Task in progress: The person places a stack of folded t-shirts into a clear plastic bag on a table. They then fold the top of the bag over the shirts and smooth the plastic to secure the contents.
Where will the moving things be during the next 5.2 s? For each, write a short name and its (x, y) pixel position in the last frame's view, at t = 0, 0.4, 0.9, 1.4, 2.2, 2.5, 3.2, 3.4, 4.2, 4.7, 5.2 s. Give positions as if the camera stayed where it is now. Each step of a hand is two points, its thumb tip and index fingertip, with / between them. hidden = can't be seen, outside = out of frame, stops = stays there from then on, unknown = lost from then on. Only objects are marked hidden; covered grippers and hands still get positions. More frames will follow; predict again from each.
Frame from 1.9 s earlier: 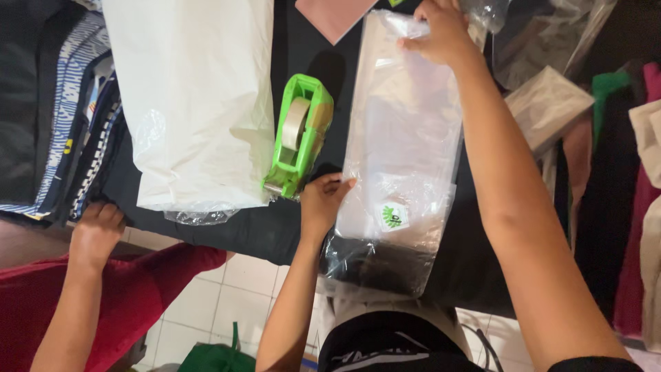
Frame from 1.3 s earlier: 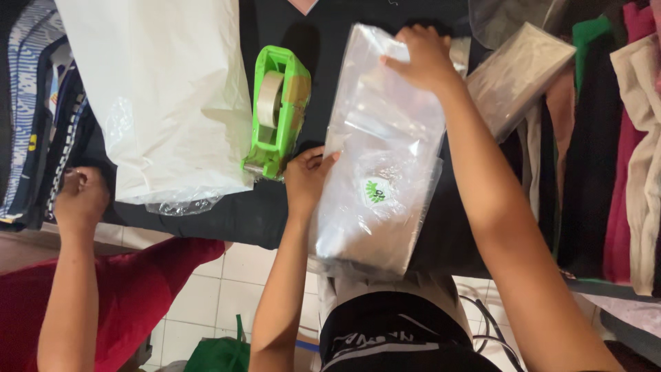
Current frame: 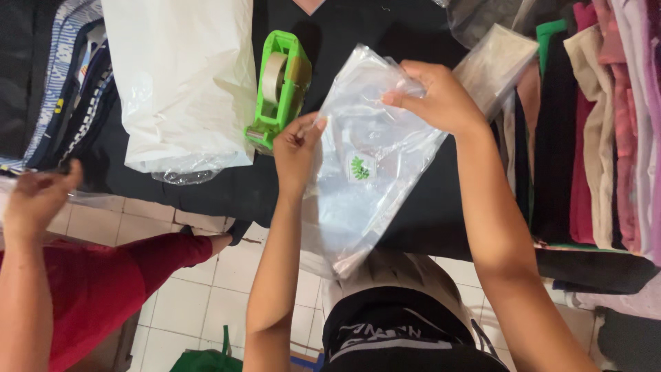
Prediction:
pack of clear plastic bags with green logo: (364, 165) (351, 184) (356, 180) (344, 171) (300, 118) (307, 120) (307, 120) (307, 120) (307, 120) (307, 120) (342, 139)
large clear plastic bag: (491, 16) (491, 16) (491, 16) (491, 16) outside (316, 52) (372, 171) (366, 200) (387, 245) (428, 208) (428, 208)
small folded clear plastic bags: (496, 70) (496, 70) (496, 70) (496, 70) (496, 70) (403, 108) (413, 175) (415, 189) (438, 126) (415, 65) outside
left hand: (322, 123)/(322, 115) (331, 105)/(327, 94) (342, 101)/(341, 92) (311, 86)/(311, 80) (300, 47)/(289, 27) (281, 55)/(283, 44) (335, 146)/(335, 122) (373, 182)/(343, 141) (400, 284)/(432, 245) (358, 92)/(357, 67) (328, 77)/(329, 70)
right hand: (386, 101)/(391, 92) (355, 136)/(364, 110) (394, 117)/(394, 105) (391, 85)/(401, 64) outside (316, 138)/(310, 123) (417, 186)/(421, 165) (419, 196)/(450, 173) (454, 129)/(467, 119) (427, 64)/(437, 50) outside

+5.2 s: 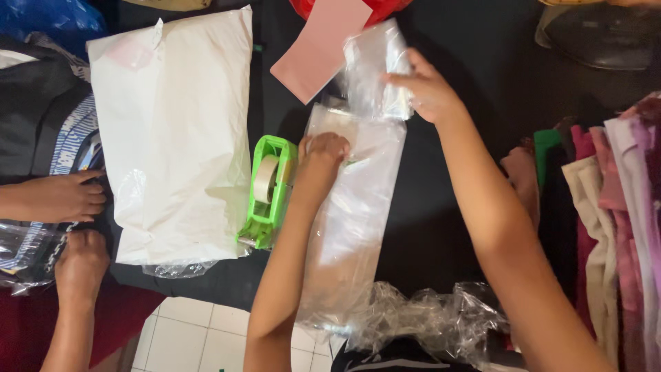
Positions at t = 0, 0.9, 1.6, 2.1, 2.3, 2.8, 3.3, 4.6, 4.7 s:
pack of clear plastic bags with green logo: (349, 217) (343, 201) (343, 203) (368, 225) stops
large clear plastic bag: (426, 320) (426, 320) (426, 320) (426, 320) (421, 321) (406, 349) outside outside outside
small folded clear plastic bags: (377, 72) (348, 95) hidden hidden hidden hidden hidden hidden hidden
left hand: (342, 156)/(344, 150) (342, 143)/(343, 134) (347, 137)/(345, 129) (360, 213)/(358, 189) (384, 312)/(393, 275) (377, 260)/(388, 255) (369, 331)/(365, 307) outside outside
right hand: (387, 75)/(396, 47) (344, 109)/(327, 80) (340, 76)/(340, 114) (391, 140)/(387, 131) (411, 181)/(407, 165) (451, 338)/(462, 295) outside outside outside

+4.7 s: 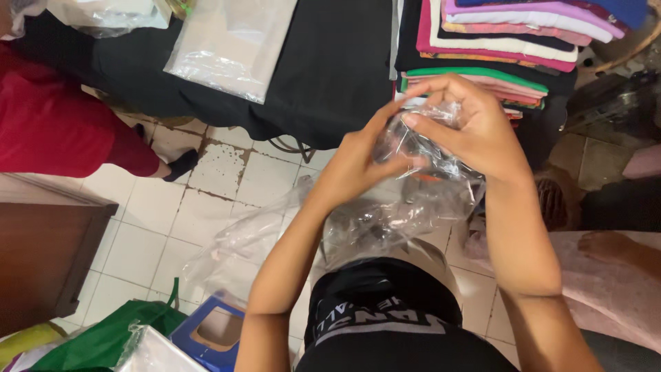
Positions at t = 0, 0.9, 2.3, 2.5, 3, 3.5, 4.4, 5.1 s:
large clear plastic bag: (387, 202) (380, 189) (464, 172) (470, 174) (452, 164) (450, 164) (454, 162) (441, 172)
left hand: (416, 167)/(401, 103) (335, 131)/(358, 104) (357, 127)/(341, 134) (370, 112)/(361, 121) (392, 122)/(370, 120) (400, 128)/(384, 117) (389, 108)/(384, 106) (379, 91)/(384, 81)
right hand: (412, 126)/(415, 100) (453, 182)/(448, 171) (620, 216)/(591, 228) (644, 226)/(605, 233) (529, 165)/(532, 159) (508, 155)/(530, 158) (519, 136)/(529, 128) (520, 134)/(542, 117)

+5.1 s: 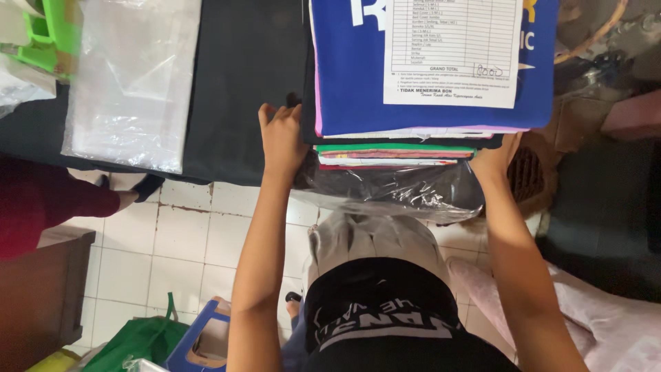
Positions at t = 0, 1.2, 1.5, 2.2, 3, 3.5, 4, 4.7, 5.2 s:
large clear plastic bag: (390, 191) (399, 186) (391, 182) (382, 174) (392, 171) (399, 171) (400, 169) (398, 175) (399, 166)
left hand: (304, 126)/(306, 115) (323, 156)/(303, 159) (311, 152)/(296, 144) (283, 118)/(283, 103) (307, 122)/(309, 120) (332, 128)/(331, 121) (335, 121)/(332, 116) (332, 102)/(334, 86) (332, 117)/(333, 116)
right hand: (470, 130)/(490, 109) (491, 132)/(502, 133) (482, 123)/(491, 117) (477, 110)/(489, 107) (484, 114)/(507, 107) (476, 118)/(482, 114) (478, 107)/(482, 97) (471, 100)/(477, 86) (470, 110)/(482, 111)

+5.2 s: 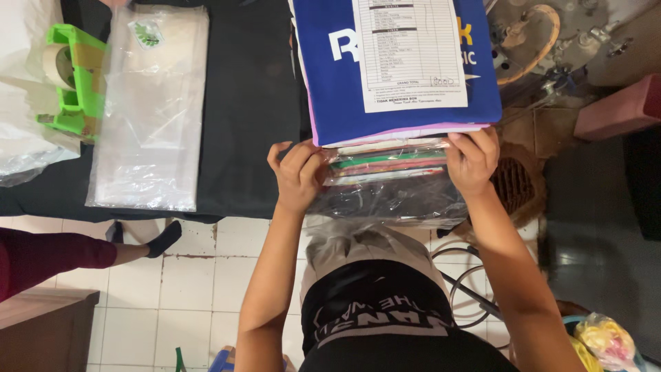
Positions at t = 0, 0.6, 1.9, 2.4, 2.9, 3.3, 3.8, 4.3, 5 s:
large clear plastic bag: (387, 188) (386, 187) (390, 200) (394, 196) (394, 193) (398, 194) (374, 207) (366, 208) (373, 209)
left hand: (322, 151)/(322, 151) (324, 154)/(325, 144) (315, 129)/(317, 117) (332, 129)/(327, 113) (334, 136)/(325, 121) (326, 132)/(324, 120) (324, 126)/(322, 118) (312, 177)/(311, 168) (315, 171)/(318, 168)
right hand: (444, 131)/(454, 131) (449, 133)/(447, 126) (470, 81)/(465, 71) (455, 100)/(456, 87) (460, 128)/(459, 111) (497, 79)/(507, 68) (358, 180)/(347, 153) (348, 183)/(339, 157) (347, 180)/(338, 156)

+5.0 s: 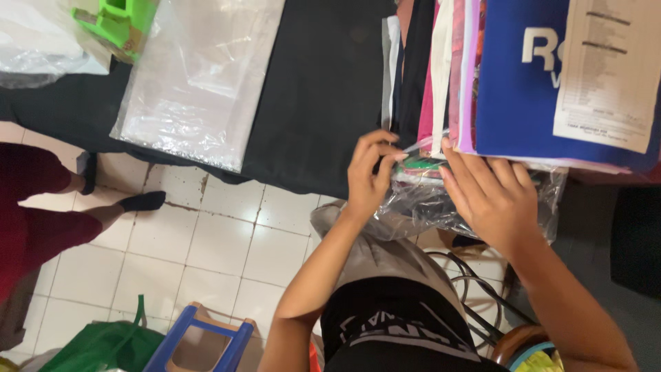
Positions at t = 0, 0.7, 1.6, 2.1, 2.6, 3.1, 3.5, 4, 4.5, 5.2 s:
large clear plastic bag: (439, 205) (440, 191) (447, 190) stops
stack of folded t-shirts with blue Reebok shirt on top: (563, 74) (563, 74) (578, 26) (564, 19) outside outside outside outside stops
white paper receipt: (607, 70) (607, 70) (607, 70) (639, 10) outside outside outside (244, 39) (264, 59) outside
left hand: (394, 152)/(399, 150) (401, 109)/(396, 107) (478, 57)/(445, 79) outside/(471, 42) outside outside outside (235, 11)/outside (240, 7)/outside outside
right hand: (445, 170)/(450, 142) (479, 199)/(484, 184) outside/(568, 124) outside/(585, 41) outside outside (314, 23)/(342, 33) (285, 23)/outside (259, 72)/(277, 52) outside

